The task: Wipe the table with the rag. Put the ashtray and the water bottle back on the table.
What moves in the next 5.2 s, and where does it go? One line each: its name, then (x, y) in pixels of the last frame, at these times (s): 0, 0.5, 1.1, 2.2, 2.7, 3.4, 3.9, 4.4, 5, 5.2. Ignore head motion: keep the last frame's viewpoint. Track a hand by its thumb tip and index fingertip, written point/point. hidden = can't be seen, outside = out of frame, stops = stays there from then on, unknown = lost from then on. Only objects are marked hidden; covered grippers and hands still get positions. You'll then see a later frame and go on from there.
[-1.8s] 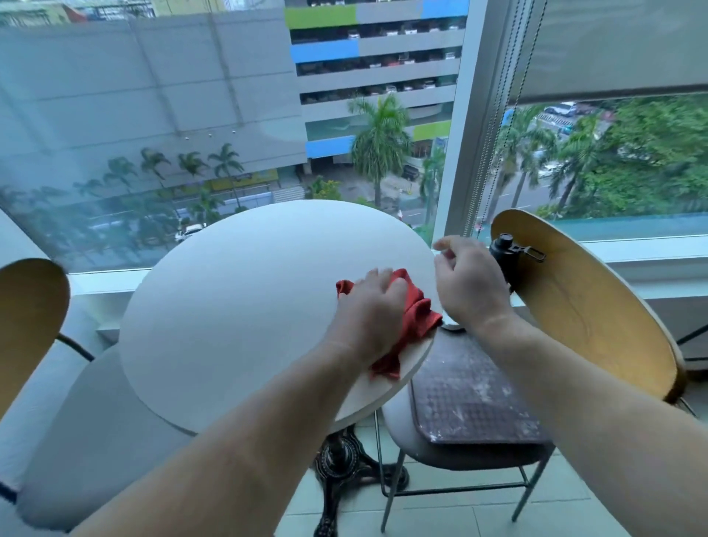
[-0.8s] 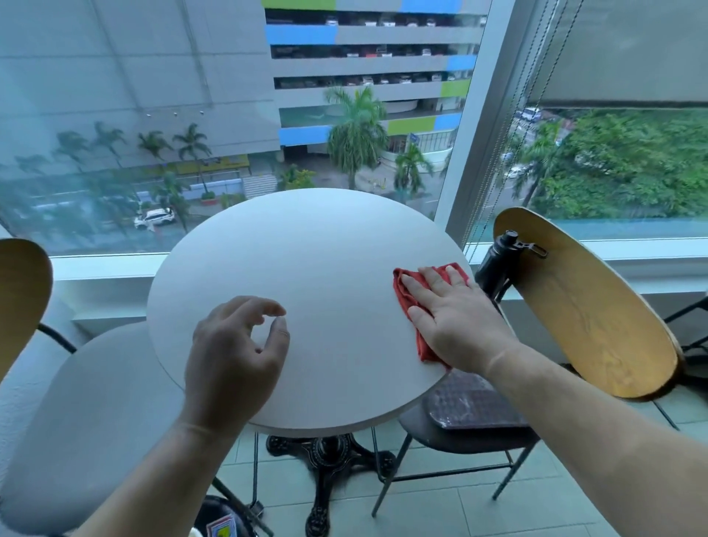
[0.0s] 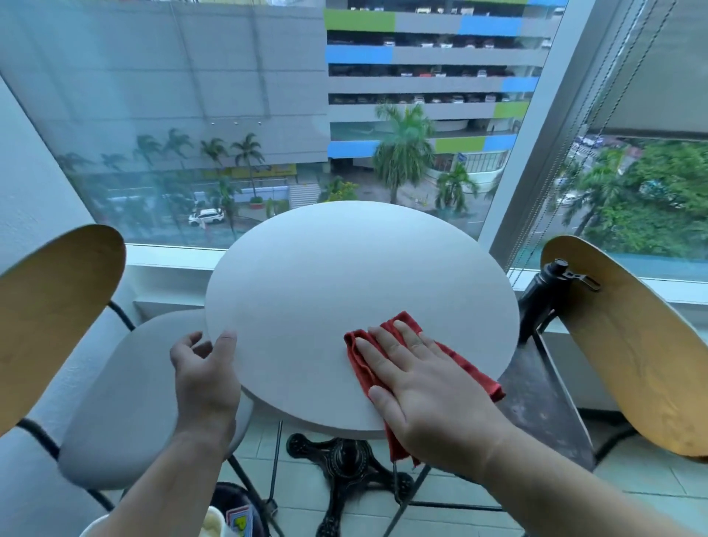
red rag: (407, 374) (342, 375) (282, 354) (259, 379) (270, 397) (481, 465) (563, 469) (545, 444) (532, 450) (529, 449)
left hand: (233, 325)/(207, 332) (229, 330)/(238, 335) (215, 347)/(243, 352) (212, 348)/(231, 358) (209, 437)/(190, 372) (441, 498)/(452, 488) (539, 472)/(529, 436) (510, 437)/(517, 430) (529, 461)/(526, 456) (524, 473)/(526, 469)
right hand: (371, 380)/(359, 329) (294, 377)/(281, 328) (221, 351)/(217, 311) (249, 358)/(247, 338) (303, 440)/(289, 406) (558, 485)/(551, 473) (620, 496)/(630, 450) (595, 454)/(591, 429) (570, 457)/(563, 453) (572, 466)/(560, 464)

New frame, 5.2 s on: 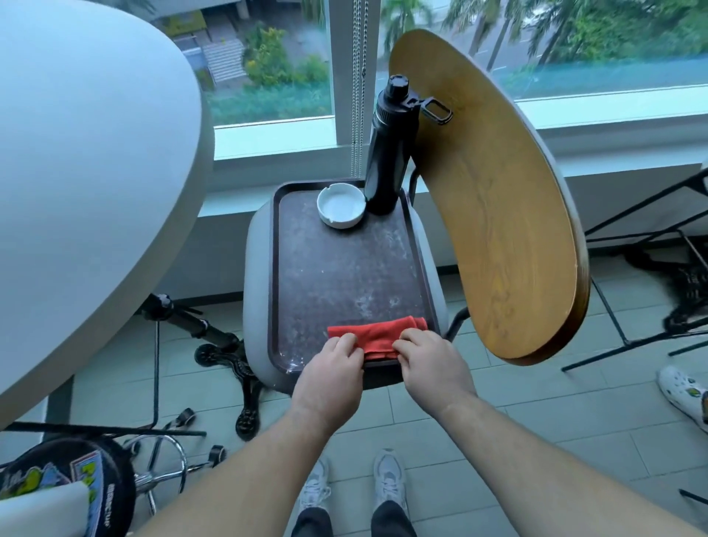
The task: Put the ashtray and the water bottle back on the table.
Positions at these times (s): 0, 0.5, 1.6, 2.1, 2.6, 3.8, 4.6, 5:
red rag: (378, 337) (363, 336) stops
white round ashtray: (341, 206) (341, 206) (341, 206) (344, 206) (346, 207) outside outside outside
left hand: (351, 375)/(355, 370) (341, 328)/(346, 315) (297, 72)/(262, 95) (292, 71)/(262, 87) (289, 71)/(265, 84) outside outside outside
right hand: (407, 355)/(398, 353) (385, 331)/(380, 329) (358, 208)/(357, 220) (360, 215)/(359, 220) (355, 213)/(367, 191) outside outside outside

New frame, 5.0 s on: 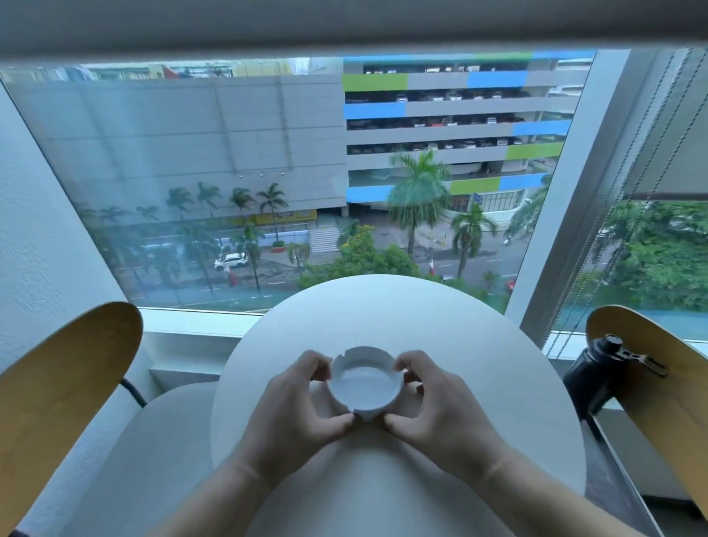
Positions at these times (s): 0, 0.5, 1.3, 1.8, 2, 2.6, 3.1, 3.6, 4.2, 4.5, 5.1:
white round ashtray: (365, 382) (357, 317) (353, 292) stops
black water bottle: (593, 376) (593, 376) (593, 376) (593, 376) (593, 376) (593, 376) (593, 376) (593, 376) (592, 380) (611, 362) (686, 314)
left hand: (355, 423)/(335, 385) (347, 340)/(324, 323) (344, 309)/(321, 287) (345, 313)/(320, 284) (335, 320)/(311, 294) (434, 388)/(414, 388) (649, 424)/(628, 419) (582, 337)/(567, 337) (574, 334)/(558, 339) (571, 333)/(555, 338) outside/(665, 331)
right hand: (386, 423)/(396, 377) (369, 341)/(380, 313) (360, 309)/(375, 284) (358, 311)/(379, 279) (357, 323)/(383, 286) (481, 420)/(481, 422) outside (642, 400)/(644, 397) (579, 373)/(609, 363) (617, 342)/(626, 339) outside/(684, 273)

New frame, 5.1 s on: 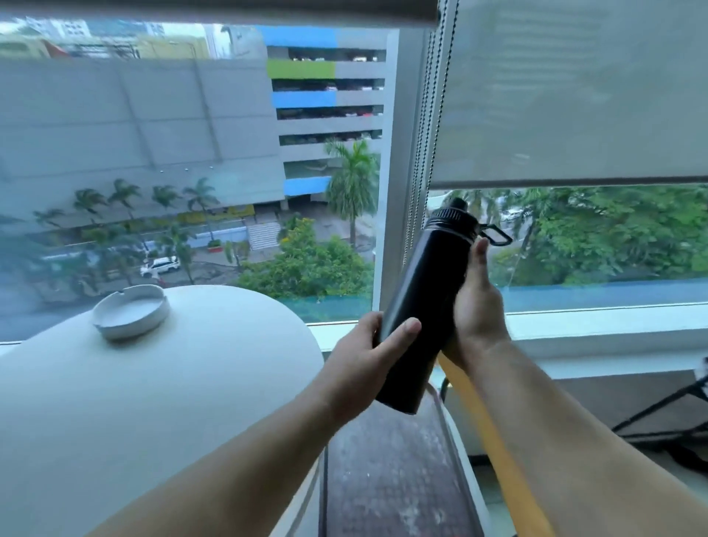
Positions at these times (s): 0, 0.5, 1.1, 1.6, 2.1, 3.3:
black water bottle: (426, 307) (134, 310) (67, 312) (133, 299) (156, 271) (172, 235)
left hand: (420, 328)/(409, 327) (96, 322)/(171, 320) (53, 378)/(61, 328) (130, 377)/(121, 321) (64, 364)/(45, 355) (56, 366)/(42, 354)
right hand: (474, 240)/(427, 264) (257, 273)/(230, 291) (83, 408)/(107, 347) (110, 403)/(142, 328) (132, 357)/(168, 294) (154, 302)/(183, 266)

